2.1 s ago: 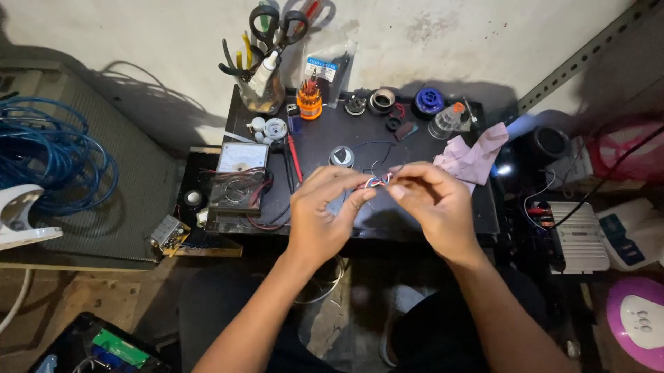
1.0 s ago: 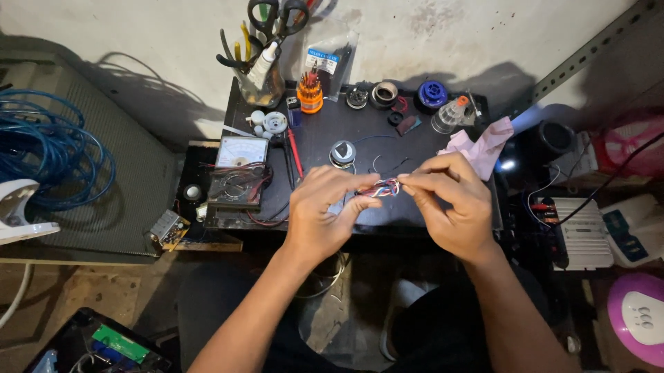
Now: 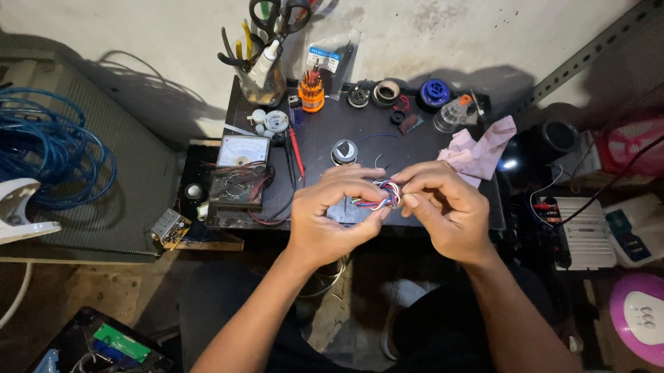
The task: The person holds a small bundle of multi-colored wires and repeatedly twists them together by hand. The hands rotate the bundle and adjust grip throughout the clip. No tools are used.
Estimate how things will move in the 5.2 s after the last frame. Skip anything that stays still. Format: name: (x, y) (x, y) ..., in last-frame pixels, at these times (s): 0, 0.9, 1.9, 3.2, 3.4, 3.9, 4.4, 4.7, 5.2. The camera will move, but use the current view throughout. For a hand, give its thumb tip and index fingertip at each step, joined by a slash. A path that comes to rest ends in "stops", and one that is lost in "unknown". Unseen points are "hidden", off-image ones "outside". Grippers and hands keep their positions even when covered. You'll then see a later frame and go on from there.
coiled bundle of multi-colored wires: (382, 195) (381, 197) (388, 195) (399, 196) stops
left hand: (390, 206)/(380, 202) (386, 206)/(384, 193) (389, 198)/(386, 173) (377, 195)/(380, 168) (376, 193)/(382, 167) (378, 197)/(382, 173) (384, 193)/(385, 182) (381, 191)/(385, 185) (377, 186)/(382, 183)
right hand: (407, 192)/(407, 191) (407, 196)/(403, 195) (414, 179)/(410, 178) (421, 175)/(415, 175) (420, 178)/(414, 176) (415, 187)/(409, 173) (409, 193)/(402, 175) (410, 194)/(401, 177) (410, 185)/(401, 174)

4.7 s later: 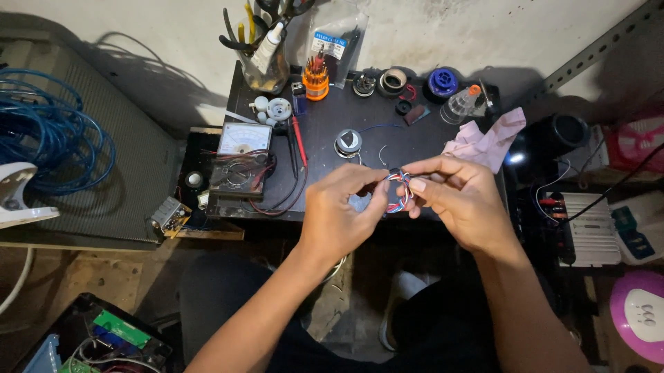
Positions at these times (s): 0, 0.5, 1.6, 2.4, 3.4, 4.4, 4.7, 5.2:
coiled bundle of multi-colored wires: (397, 192) (400, 191) (405, 198) (400, 196) (393, 191) (390, 188) (383, 197) (386, 197)
left hand: (386, 183)/(391, 176) (382, 177)/(388, 174) (396, 198)/(405, 192) (389, 192)/(401, 191) (381, 183)/(384, 179) (370, 179)/(373, 175) (375, 185)/(377, 186) (384, 179)/(383, 182)
right hand: (415, 186)/(407, 168) (416, 177)/(406, 165) (422, 183)/(417, 195) (422, 190)/(417, 189) (401, 178)/(396, 169) (398, 172)/(394, 161) (385, 190)/(387, 174) (390, 187)/(394, 175)

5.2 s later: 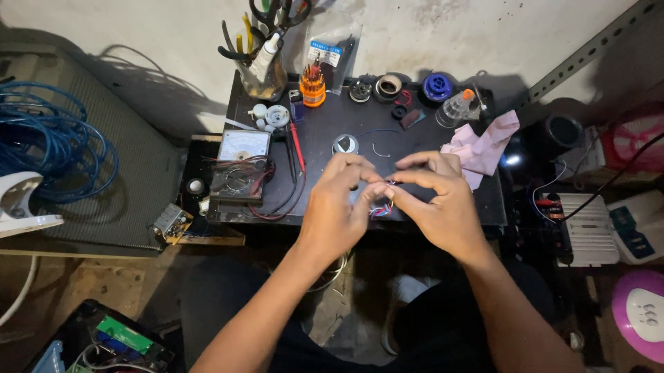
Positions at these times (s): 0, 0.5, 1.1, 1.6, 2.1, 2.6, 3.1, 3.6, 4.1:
coiled bundle of multi-colored wires: (383, 200) (380, 194) (381, 187) (384, 182) (392, 174) (383, 174) (378, 178) (416, 147) (385, 170)
single black wire: hidden hidden hidden hidden hidden (367, 193) (362, 186) (409, 297) hidden
left hand: (379, 182)/(378, 186) (379, 186)/(375, 193) (358, 173)/(369, 193) (368, 175)/(376, 194) (367, 176)/(372, 194) (365, 174)/(355, 159) (344, 169)/(347, 172) (372, 236)/(374, 237) (374, 176)/(377, 161)
right hand: (387, 190)/(390, 179) (387, 187)/(390, 176) (391, 181)/(395, 173) (393, 177)/(396, 168) (405, 171)/(407, 162) (390, 175)/(392, 168) (385, 176)/(388, 167) (431, 143)/(432, 133) (399, 162)/(397, 149)

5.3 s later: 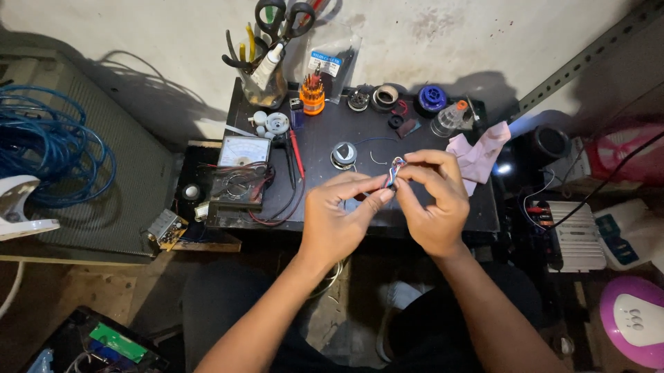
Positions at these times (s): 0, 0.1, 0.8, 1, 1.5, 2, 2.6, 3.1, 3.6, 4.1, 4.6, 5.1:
coiled bundle of multi-colored wires: (394, 173) (393, 174) (390, 173) (386, 177) (387, 182) (391, 180) (392, 189) (395, 190) (400, 187) (384, 177) (378, 173) (378, 172)
right hand: (396, 173)/(398, 173) (398, 173)/(398, 174) (397, 176)/(398, 177) (390, 177)/(396, 173) (395, 178)/(394, 177) (397, 172)/(397, 172) (398, 183)/(400, 165) (398, 181)/(400, 166) (403, 176)/(405, 157) (393, 180)/(387, 175) (391, 180)/(384, 174) (393, 175)/(384, 169)

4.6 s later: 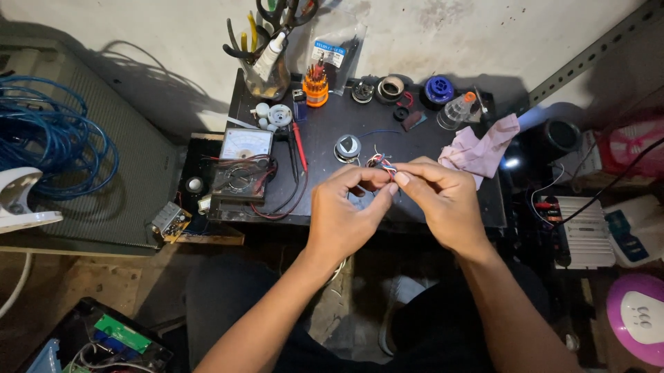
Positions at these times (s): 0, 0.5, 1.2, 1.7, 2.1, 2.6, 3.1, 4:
coiled bundle of multi-colored wires: (382, 167) (381, 166) (384, 179) (408, 155) (406, 155) (379, 164) (380, 171) (385, 172)
left hand: (394, 185)/(390, 178) (384, 180)/(381, 176) (384, 181)/(386, 164) (392, 187)/(401, 184) (366, 164)/(360, 139) (389, 176)/(389, 178) (383, 177)/(386, 174) (388, 173)/(390, 169)
right hand: (395, 174)/(387, 168) (397, 169)/(388, 163) (394, 187)/(393, 175) (420, 160)/(421, 150) (421, 163)/(424, 148) (397, 176)/(391, 166) (401, 178)/(413, 173) (404, 175)/(422, 183)

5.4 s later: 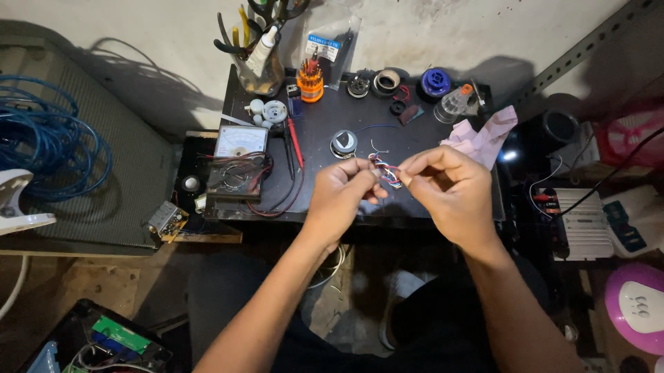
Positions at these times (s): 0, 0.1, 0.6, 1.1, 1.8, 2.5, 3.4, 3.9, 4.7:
coiled bundle of multi-colored wires: (385, 173) (385, 173) (380, 169) (380, 168) (376, 160) (382, 171) (385, 183) (390, 186) (383, 192)
right hand: (405, 174)/(410, 171) (407, 174)/(405, 171) (398, 172)/(393, 171) (404, 170)/(394, 171) (397, 167)/(394, 171) (401, 172)/(399, 181) (402, 177)/(402, 175) (413, 173)/(414, 179) (401, 176)/(400, 179)

